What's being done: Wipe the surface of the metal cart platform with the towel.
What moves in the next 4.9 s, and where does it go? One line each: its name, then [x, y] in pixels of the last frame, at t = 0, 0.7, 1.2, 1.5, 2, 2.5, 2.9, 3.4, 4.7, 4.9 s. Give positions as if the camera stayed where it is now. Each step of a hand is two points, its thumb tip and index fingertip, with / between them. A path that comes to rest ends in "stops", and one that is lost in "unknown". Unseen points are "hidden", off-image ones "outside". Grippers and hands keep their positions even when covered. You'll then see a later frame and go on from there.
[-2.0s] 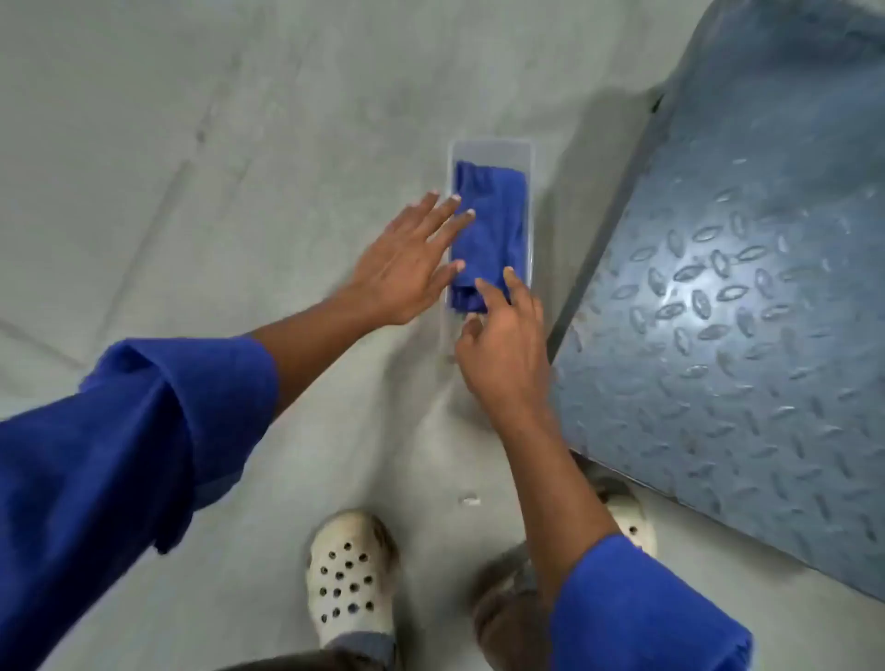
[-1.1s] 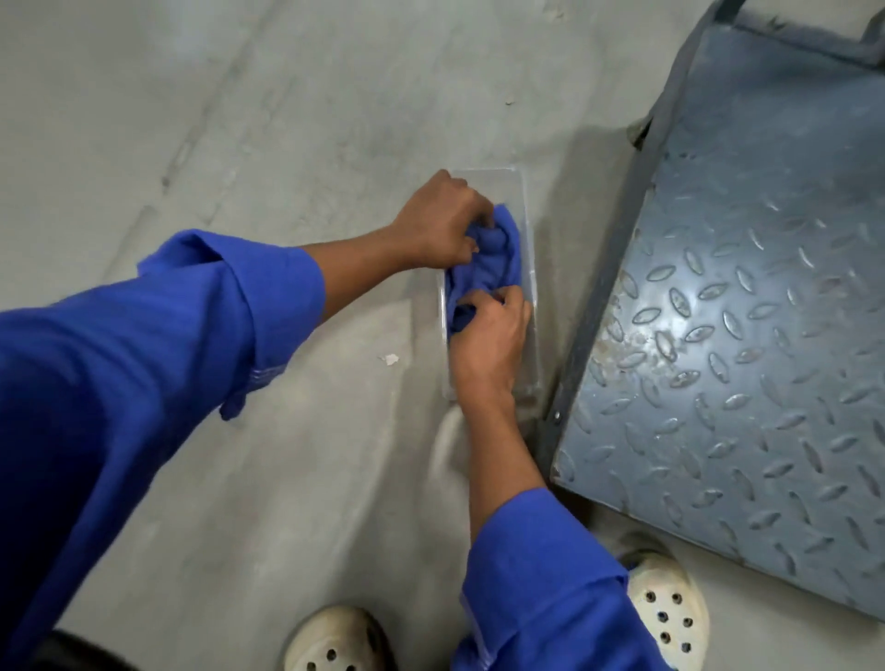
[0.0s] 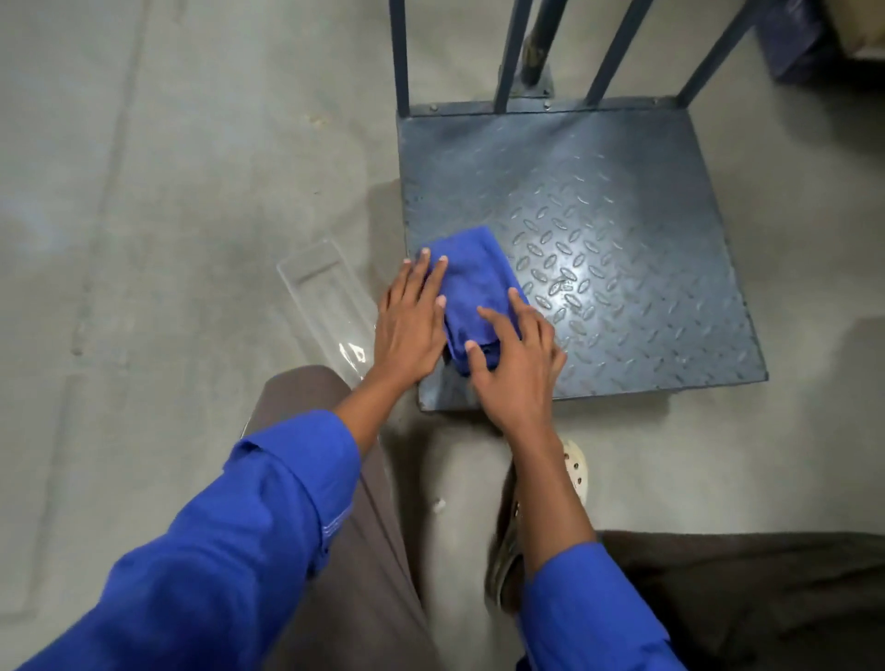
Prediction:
blue folded towel: [473, 295] [495, 290] [495, 238] [463, 229] [484, 188] [488, 192] [476, 208] [468, 209] [527, 195] [487, 179]
left hand: [438, 293]/[436, 257] [448, 328]/[428, 291] [457, 325]/[431, 281] [457, 324]/[433, 282] [474, 322]/[449, 272] [475, 322]/[448, 269] [475, 323]/[448, 269] [475, 325]/[449, 270] [473, 319]/[449, 268] [468, 313]/[449, 270]
right hand: [473, 344]/[483, 311] [481, 290]/[490, 247] [461, 222]/[477, 184] [426, 228]/[428, 188] [447, 180]/[453, 142] [450, 194]/[444, 156] [448, 218]/[433, 181] [437, 213]/[429, 175] [499, 178]/[514, 145] [457, 165]/[470, 132]

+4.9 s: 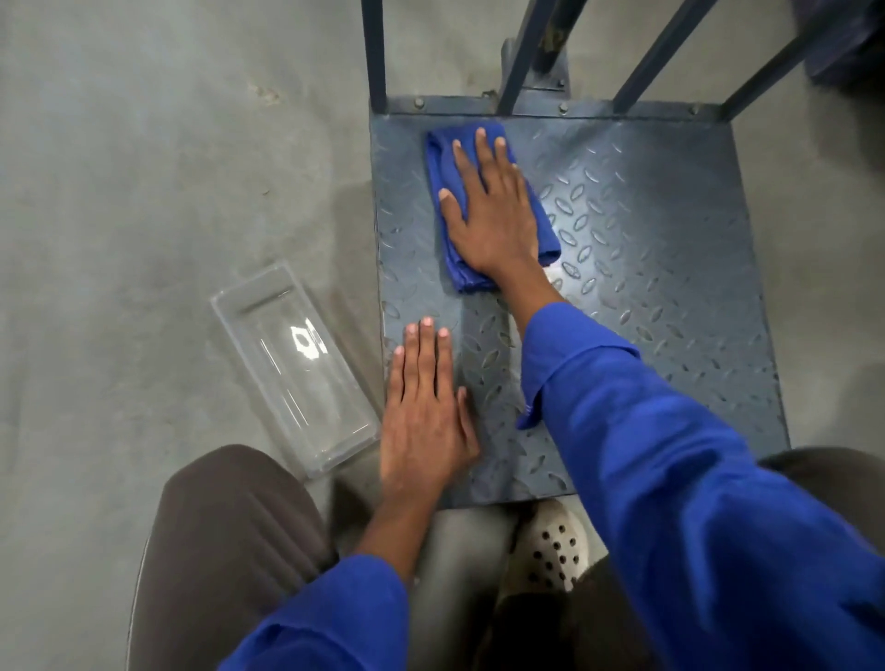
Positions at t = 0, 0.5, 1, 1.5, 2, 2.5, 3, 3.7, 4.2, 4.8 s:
blue folded towel: [485, 206] [554, 314] [446, 200] [448, 177] [418, 188] [583, 267] [579, 214] [584, 188] [573, 202] [673, 217]
left hand: [455, 382]/[433, 327] [454, 297]/[416, 241] [454, 295]/[417, 239] [452, 294]/[414, 237] [455, 294]/[415, 236] [460, 289]/[424, 223] [473, 223]/[441, 165] [485, 199]/[459, 143] [490, 200]/[474, 141] [513, 201]/[490, 147]
right hand: [449, 186]/[466, 140] [519, 286]/[543, 239] [423, 195]/[383, 184] [427, 168]/[383, 153] [391, 177]/[351, 171] [556, 236]/[569, 196] [542, 177]/[567, 139] [558, 156]/[568, 118] [547, 175]/[550, 135] [647, 183]/[669, 150]

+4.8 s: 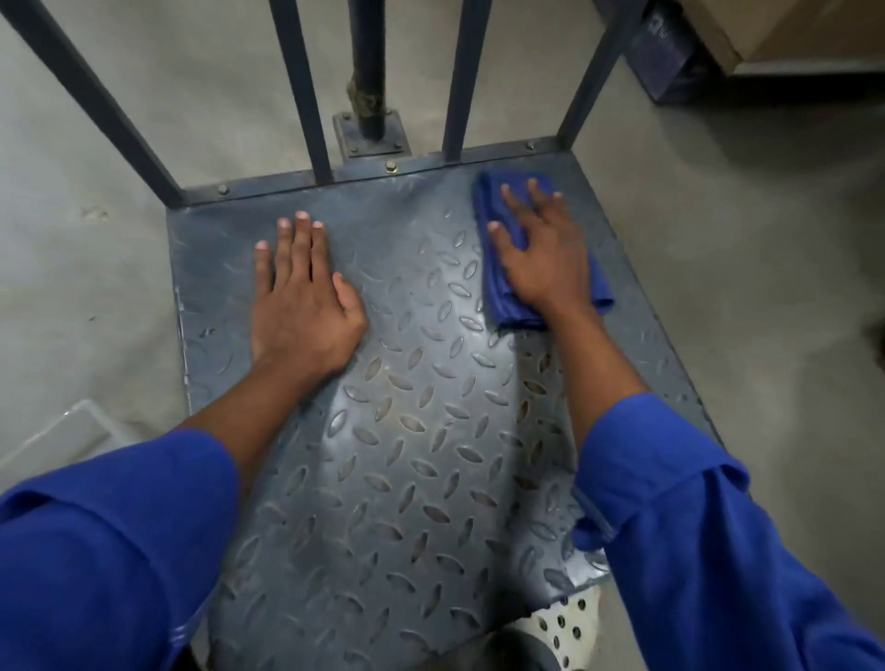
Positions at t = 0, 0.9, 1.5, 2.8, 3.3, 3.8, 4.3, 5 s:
blue folded towel: [536, 250] [572, 226] [578, 262] [597, 335] [586, 316] [475, 315] [391, 292] [418, 291]
left hand: [343, 270]/[310, 218] [447, 230]/[412, 175] [448, 229]/[415, 174] [425, 334]/[389, 274] [367, 354]/[316, 287] [347, 347]/[314, 286] [329, 346]/[290, 291] [317, 364]/[284, 305]
right hand: [496, 221]/[511, 185] [556, 186]/[600, 165] [558, 225]/[591, 199] [556, 298]/[591, 262] [544, 284]/[573, 245] [434, 296]/[442, 244] [336, 280]/[342, 224] [369, 268]/[378, 219]

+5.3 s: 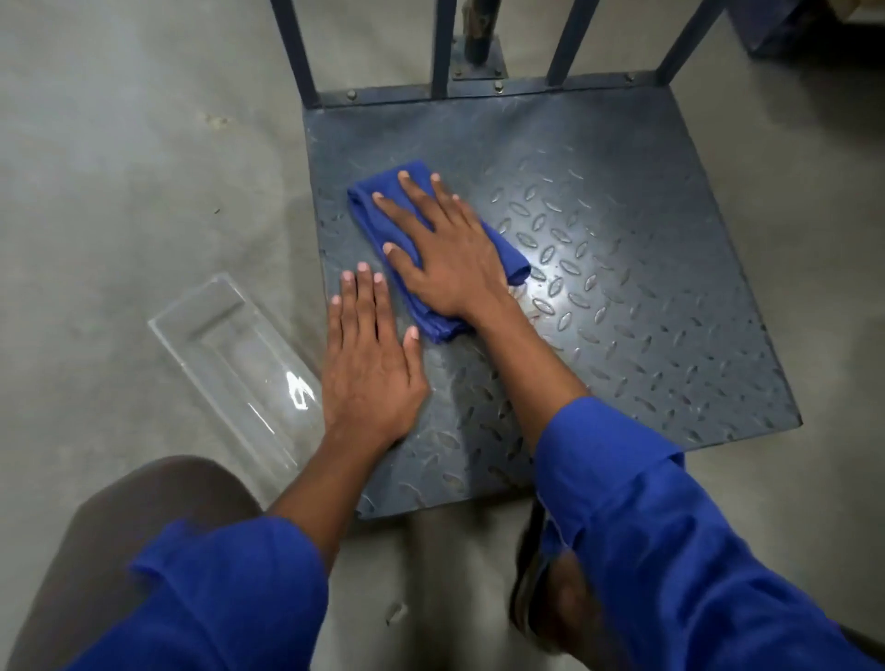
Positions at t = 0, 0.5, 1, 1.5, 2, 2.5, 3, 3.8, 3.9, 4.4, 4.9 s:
blue folded towel: [433, 250] [394, 244] [438, 283] [416, 298] [386, 272] [385, 268] [404, 305] [380, 303] [384, 302] [401, 378] [436, 366]
left hand: [407, 323]/[367, 272] [418, 343]/[372, 289] [422, 386]/[377, 338] [428, 399]/[376, 349] [427, 407]/[377, 349] [457, 424]/[400, 381] [501, 486]/[453, 427] [508, 507]/[457, 441] [493, 533]/[443, 467] [404, 579]/[372, 504] [385, 497]/[354, 446]
right hand: [391, 244]/[387, 194] [363, 256]/[338, 212] [391, 274]/[395, 218] [368, 297]/[361, 243] [355, 293]/[310, 265] [339, 290]/[299, 251] [370, 339]/[323, 304] [336, 330]/[301, 285] [339, 329]/[303, 283] [361, 401]/[310, 370] [390, 374]/[366, 321]

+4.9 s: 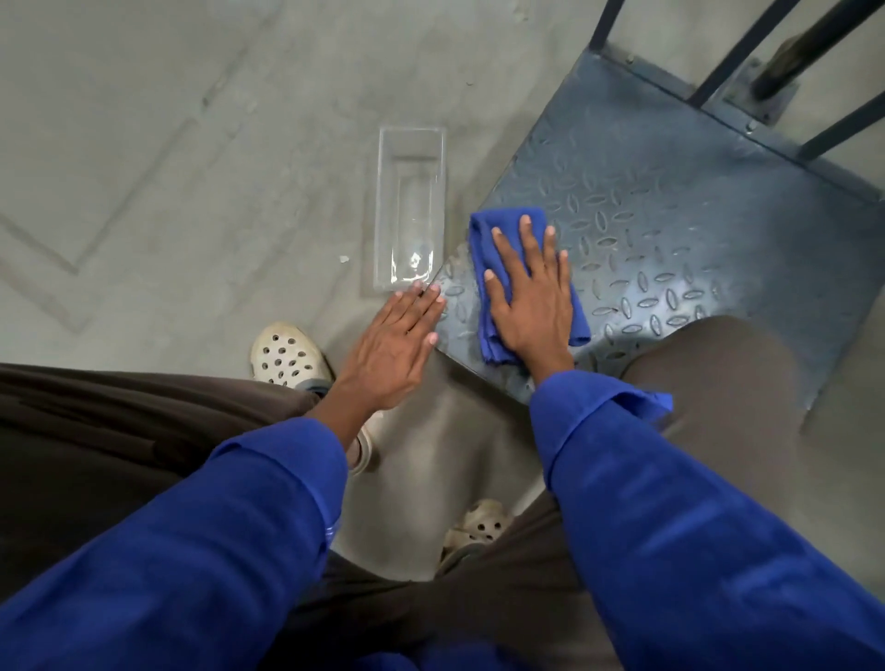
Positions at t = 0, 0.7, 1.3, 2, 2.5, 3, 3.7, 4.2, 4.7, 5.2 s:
blue folded towel: [524, 286] [526, 333] [502, 313] [443, 310] [481, 332] [590, 383] [575, 366] [596, 379] [650, 400] [656, 406]
left hand: [434, 328]/[439, 290] [493, 225]/[531, 199] [495, 235]/[544, 220] [512, 242]/[561, 235] [560, 269]/[612, 265] [575, 271]/[625, 269] [670, 306]/[720, 306] [668, 310]/[715, 304] [687, 329]/[732, 316] [684, 334]/[731, 317]
right hand: [494, 267]/[507, 224] [501, 308]/[537, 273] [498, 280]/[544, 269] [427, 280]/[473, 264] [476, 302]/[523, 291] [602, 360]/[652, 362] [577, 335]/[629, 339] [601, 345]/[656, 352] [653, 360]/[708, 360] [663, 370]/[718, 372]

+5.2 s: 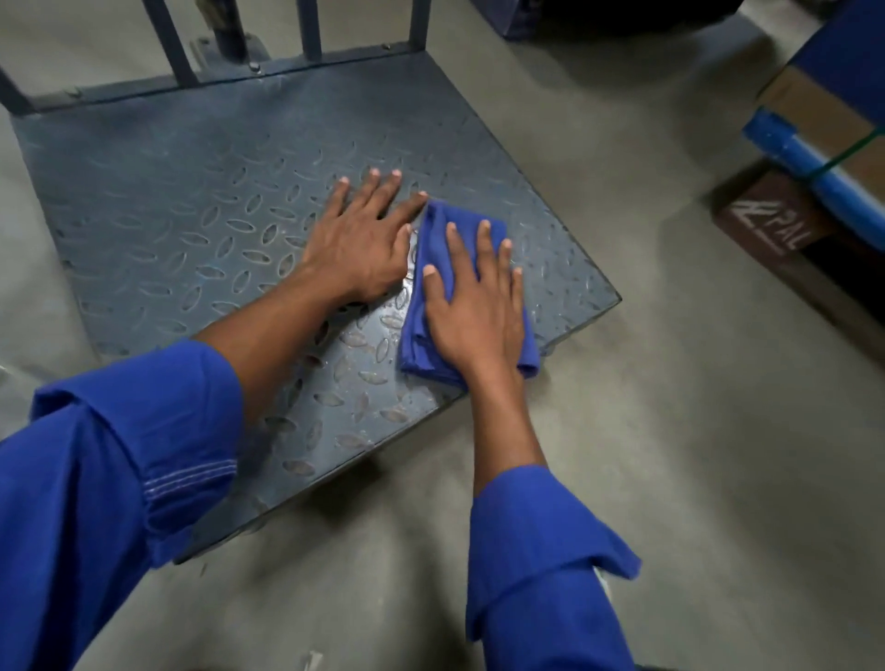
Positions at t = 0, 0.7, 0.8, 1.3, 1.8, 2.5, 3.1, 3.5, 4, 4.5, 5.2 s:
blue folded towel: [467, 293] [525, 303] [541, 287] [525, 294] [506, 308] [509, 290] [496, 304] [478, 316] [495, 234] [455, 140] [477, 172]
left hand: [409, 224]/[416, 184] [416, 228]/[408, 178] [417, 228]/[407, 178] [418, 231]/[411, 184] [403, 238]/[418, 202] [371, 212]/[391, 180] [377, 218]/[387, 179] [441, 242]/[437, 196] [430, 176]/[410, 129] [406, 107]/[396, 75] [407, 107]/[393, 78]
right hand: [434, 263]/[460, 221] [502, 268]/[547, 243] [518, 247]/[563, 226] [504, 255]/[551, 232] [480, 276]/[523, 242] [471, 262]/[497, 222] [484, 282]/[490, 242] [468, 294]/[490, 249] [477, 203]/[506, 167] [425, 111]/[444, 79] [466, 138]/[492, 114]

